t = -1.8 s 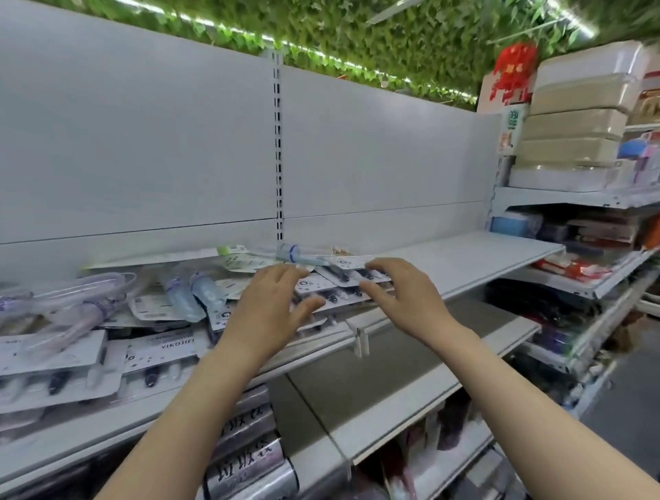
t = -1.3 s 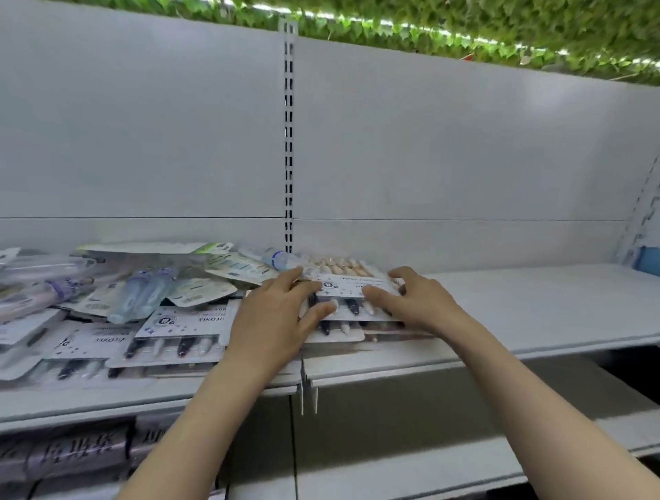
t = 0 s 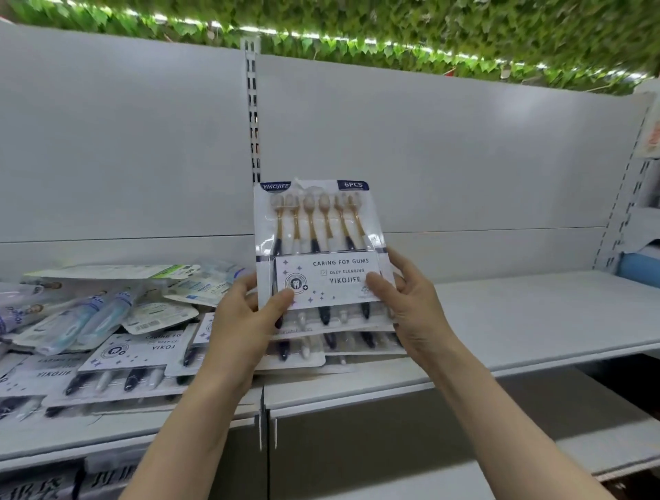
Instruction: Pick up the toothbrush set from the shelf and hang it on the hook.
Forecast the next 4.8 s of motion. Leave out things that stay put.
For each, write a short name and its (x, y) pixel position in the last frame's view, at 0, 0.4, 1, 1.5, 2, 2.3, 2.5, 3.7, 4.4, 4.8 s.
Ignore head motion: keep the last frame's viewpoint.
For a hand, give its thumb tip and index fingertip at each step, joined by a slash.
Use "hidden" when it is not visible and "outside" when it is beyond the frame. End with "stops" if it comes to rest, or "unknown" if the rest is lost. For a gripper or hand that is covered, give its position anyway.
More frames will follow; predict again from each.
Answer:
six-piece toothbrush pack: (322, 255) (296, 287) (302, 297) (303, 289) (306, 281) (309, 272) (320, 261) hidden hidden hidden
six-piece toothbrush pack: (361, 338) (361, 338) (361, 338) (361, 338) (394, 310) (434, 283) (454, 284) outside hidden hidden
left hand: (289, 290)/(276, 273) (257, 290)/(249, 290) (268, 293)/(262, 297) (261, 293)/(251, 293) (272, 299)/(249, 288) (279, 308)/(250, 292) (291, 308)/(264, 289) unknown
right hand: (367, 277)/(377, 251) (401, 304)/(410, 302) (386, 307)/(395, 294) (392, 303)/(407, 280) (403, 316)/(420, 291) (458, 319)/(461, 296) (476, 318)/(485, 293) outside unknown

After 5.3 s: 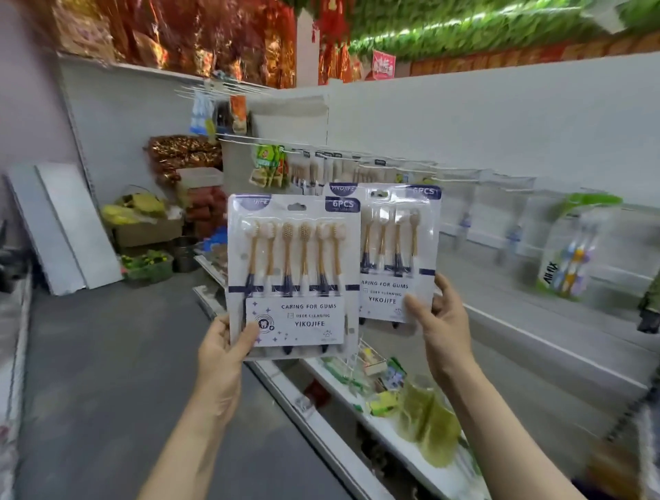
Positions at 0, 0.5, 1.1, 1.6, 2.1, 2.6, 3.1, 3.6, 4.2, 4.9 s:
six-piece toothbrush pack: (294, 275) (269, 227) (262, 200) (273, 195) (284, 193) (297, 190) (310, 189) stops
six-piece toothbrush pack: (392, 255) (325, 211) (290, 184) (295, 180) (302, 150) (302, 150) (302, 150) (302, 150) hidden hidden
left hand: (266, 323)/(252, 307) (236, 242)/(236, 235) (231, 206)/(233, 204) (239, 194)/(244, 195) (248, 188)/(258, 193) (262, 186)/(269, 189) (279, 194)/(281, 191) (282, 196)/(283, 194) (281, 217)/(281, 219) (337, 240)/(355, 225)
right hand: (407, 297)/(429, 271) (323, 235)/(336, 224) (284, 198)/(291, 191) (286, 193)/(296, 189) (295, 181)/(306, 179) (291, 164)/(299, 166) (300, 164)/(309, 165) (298, 165)/(306, 166) (305, 202)/(316, 203) (367, 252)/(391, 245)

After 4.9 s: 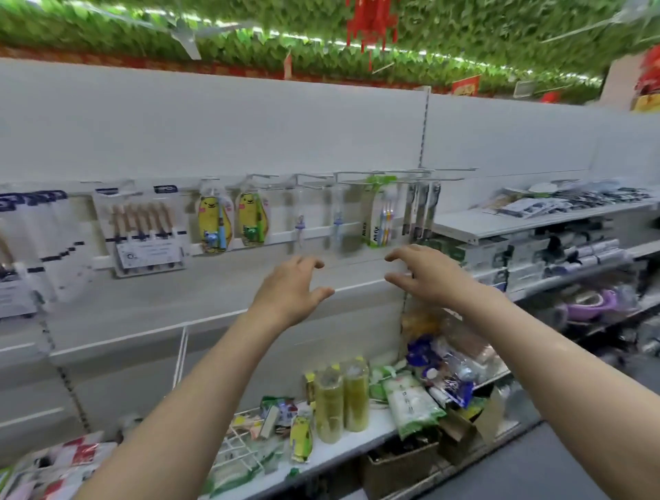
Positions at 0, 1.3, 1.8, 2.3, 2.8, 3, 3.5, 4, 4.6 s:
six-piece toothbrush pack: hidden hidden (619, 195) (619, 195) (619, 195) (619, 189) (647, 170) (627, 171) (624, 171)
six-piece toothbrush pack: hidden hidden hidden hidden (618, 202) (618, 202) (618, 202) (618, 202) (633, 200)
left hand: (333, 287)/(321, 261) (604, 218)/(595, 210) (648, 193)/(634, 189) (650, 186)/(638, 182) (642, 185)/(626, 183) (643, 185)/(627, 184) (647, 181)/(621, 191) (649, 187)/(634, 191) outside/(643, 194)
right hand: (386, 274)/(386, 257) (635, 218)/(631, 212) outside (657, 185)/(654, 185) (638, 182)/(634, 187) (635, 182)/(633, 189) outside (649, 176)/(645, 175) (646, 177)/(643, 175)

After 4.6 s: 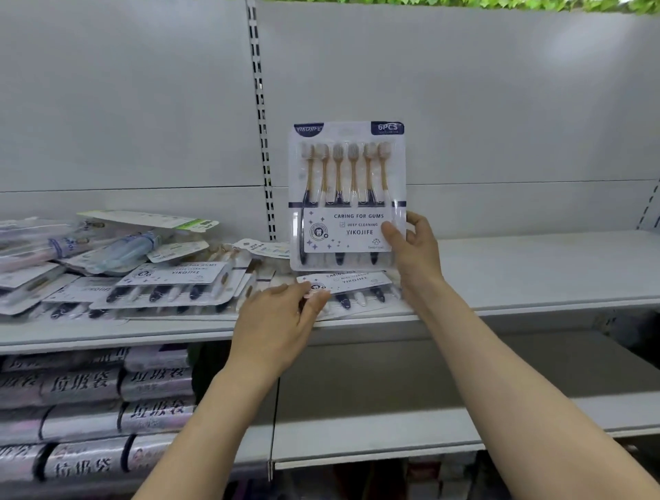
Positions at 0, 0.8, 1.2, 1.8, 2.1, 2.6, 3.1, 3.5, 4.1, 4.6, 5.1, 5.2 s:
six-piece toothbrush pack: (348, 196) (364, 192) (352, 193) (367, 180) (377, 170) (372, 177) (293, 181) outside outside outside hidden hidden
six-piece toothbrush pack: (345, 291) (346, 292) (351, 292) (345, 276) (293, 279) (264, 300) (195, 301) outside hidden hidden hidden hidden
left hand: (326, 290)/(315, 287) (313, 301)/(294, 293) (322, 277)/(275, 260) (324, 250)/(295, 231) (283, 234)/(260, 211) (224, 294)/(194, 250) (114, 369)/(98, 357) outside unknown
right hand: (384, 226)/(394, 217) (387, 229)/(401, 220) (381, 230)/(395, 217) (387, 226)/(401, 215) (396, 220)/(409, 211) (389, 224)/(402, 213) (334, 233)/(355, 219) outside outside outside unknown

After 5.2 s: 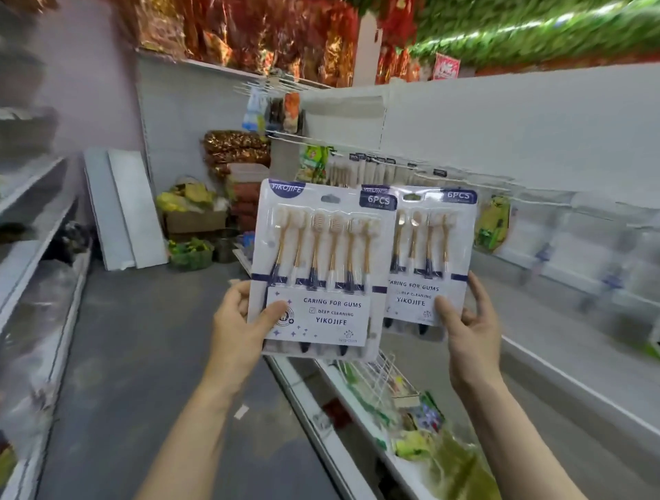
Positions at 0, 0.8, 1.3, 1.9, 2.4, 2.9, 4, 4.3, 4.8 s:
six-piece toothbrush pack: (425, 260) (321, 175) (322, 171) (308, 156) stops
six-piece toothbrush pack: (322, 269) (275, 186) (287, 180) (309, 192) (351, 191) (372, 195) (404, 198) stops
left hand: (286, 302)/(270, 285) (255, 194)/(251, 187) (269, 187)/(267, 180) (291, 195)/(292, 190) (335, 199)/(337, 193) (355, 204)/(356, 198) (387, 206)/(386, 205) (378, 212)/(376, 204) (360, 263)/(380, 249)
right hand: (437, 299)/(465, 271) (328, 201)/(342, 196) (329, 198)/(341, 196) (342, 186)/(344, 188) (365, 170)/(375, 170) (390, 175)/(396, 175) (417, 182)/(429, 186) (415, 215)/(432, 217) (384, 287)/(409, 283)

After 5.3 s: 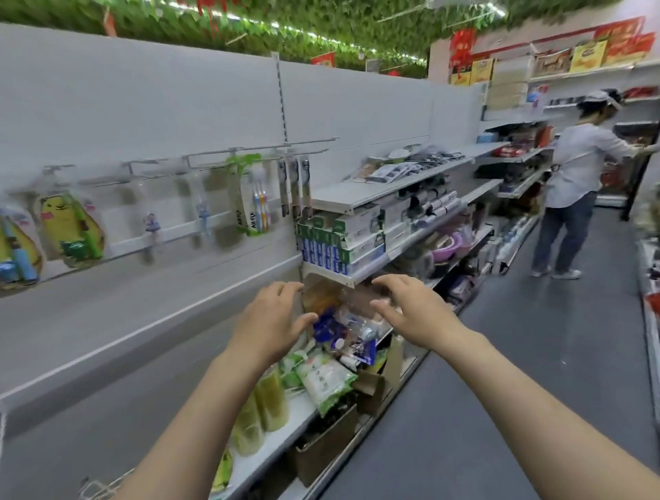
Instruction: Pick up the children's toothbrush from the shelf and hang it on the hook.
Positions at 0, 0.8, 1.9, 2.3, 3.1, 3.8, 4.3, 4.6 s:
yellow bear children's toothbrush pack: hidden hidden (455, 148) (455, 148) (442, 153) (446, 136) stops
left hand: (317, 311)/(302, 283) (479, 239)/(468, 226) (493, 165)/(486, 162) (473, 153)/(467, 149) (458, 148)/(450, 145) (453, 139)/(447, 135) stops
right hand: (372, 300)/(373, 279) (511, 229)/(507, 220) (508, 164)/(503, 161) (481, 151)/(476, 147) (449, 153)/(443, 152) (446, 136)/(443, 137) (442, 154)/(439, 151) (440, 149)/(436, 149)

